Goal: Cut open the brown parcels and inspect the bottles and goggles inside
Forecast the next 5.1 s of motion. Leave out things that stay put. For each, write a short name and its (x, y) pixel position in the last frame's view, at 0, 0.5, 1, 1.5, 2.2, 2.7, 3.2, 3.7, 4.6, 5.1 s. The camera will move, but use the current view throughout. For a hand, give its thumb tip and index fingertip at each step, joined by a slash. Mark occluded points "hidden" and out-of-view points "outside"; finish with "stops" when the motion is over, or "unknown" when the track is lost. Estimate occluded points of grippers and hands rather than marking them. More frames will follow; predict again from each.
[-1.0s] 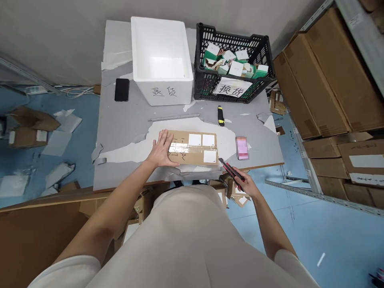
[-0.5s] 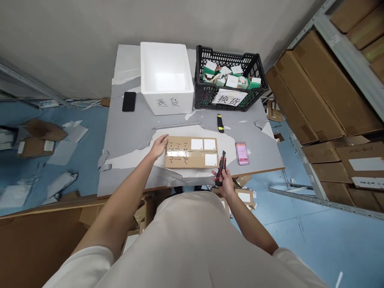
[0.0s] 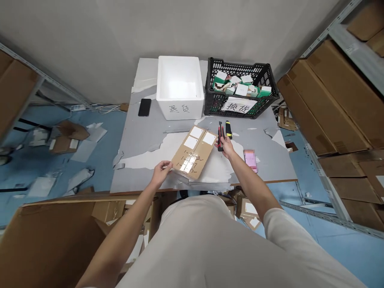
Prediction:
red and black utility knife: (220, 137) (217, 139) (218, 173) (227, 150) (229, 147) (230, 152) (230, 153) (233, 159) (237, 161) (224, 155)
left hand: (174, 164)/(172, 164) (182, 166)/(179, 165) (184, 130)/(185, 124) (173, 141)/(172, 141) (185, 163)/(178, 145) (192, 171)/(183, 145) (193, 169)/(182, 145) (193, 169)/(181, 144) (193, 168)/(182, 145) (190, 168)/(191, 161)
right hand: (220, 136)/(222, 137) (216, 141)/(217, 140) (220, 173)/(219, 171) (227, 150)/(228, 150) (228, 149)/(228, 144) (231, 156)/(231, 147) (232, 158)/(229, 148) (235, 162)/(231, 153) (241, 164)/(240, 154) (225, 164)/(226, 156)

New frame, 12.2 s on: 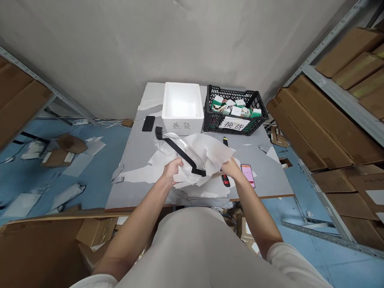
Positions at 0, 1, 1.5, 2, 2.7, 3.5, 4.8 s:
clear goggles with black strap: (181, 151) (208, 138) (201, 155) (202, 161) (189, 158) (203, 158) (228, 81)
white wrapping sheet: (201, 156) (168, 172) (156, 178) stops
right hand: (216, 159)/(214, 151) (231, 145)/(225, 146) (222, 155)/(220, 161) (226, 160)/(217, 158) (196, 177)/(202, 146) (214, 178)/(229, 144) (231, 95)/(229, 93)

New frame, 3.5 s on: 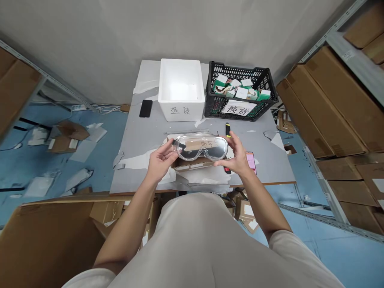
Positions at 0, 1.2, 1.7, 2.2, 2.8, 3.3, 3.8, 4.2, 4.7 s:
brown parcel with handwriting and labels: (197, 162) (195, 148) (194, 149) (195, 150) (196, 154) (197, 155) (197, 155) (198, 156) (195, 153)
clear goggles with black strap: (202, 147) (234, 52) (182, 93) hidden hidden hidden hidden hidden hidden
left hand: (178, 154)/(173, 139) (181, 153)/(178, 147) (175, 164)/(175, 155) (175, 164)/(175, 156) (181, 174)/(175, 166) (177, 166)/(174, 160) (174, 172)/(170, 161) (176, 171)/(174, 163) (178, 152)/(175, 152)
right hand: (214, 168)/(232, 131) (236, 71)/(234, 69) (183, 90)/(185, 89) (185, 101)/(187, 99) (231, 161)/(230, 153) (221, 163)/(221, 164) (223, 166)/(220, 163) (221, 167)/(220, 164) (217, 150)/(219, 155)

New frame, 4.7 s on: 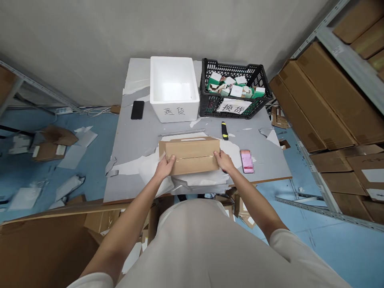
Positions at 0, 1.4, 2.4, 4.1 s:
red and black utility knife: hidden (203, 137) (206, 151) (221, 154)
left hand: (174, 155)/(171, 155) (183, 172)/(182, 164) (183, 172)/(181, 165) (173, 172)/(171, 164)
right hand: (215, 151)/(216, 156) (210, 145)/(206, 134) (217, 152)/(203, 154) (208, 155)/(212, 146)

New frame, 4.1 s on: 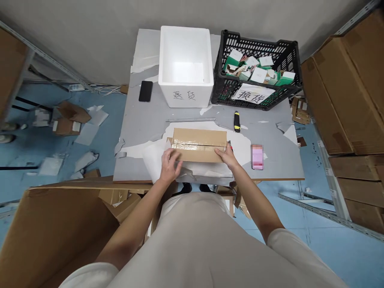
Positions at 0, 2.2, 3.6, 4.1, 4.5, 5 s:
plain brown parcel: hidden hidden (65, 220) (108, 195) (110, 200) (97, 233)
right hand: (217, 148)/(222, 139) (276, 234)/(269, 229) (88, 211)/(95, 204) (110, 191)/(117, 183) (117, 193)/(120, 188) (108, 217)/(107, 211)

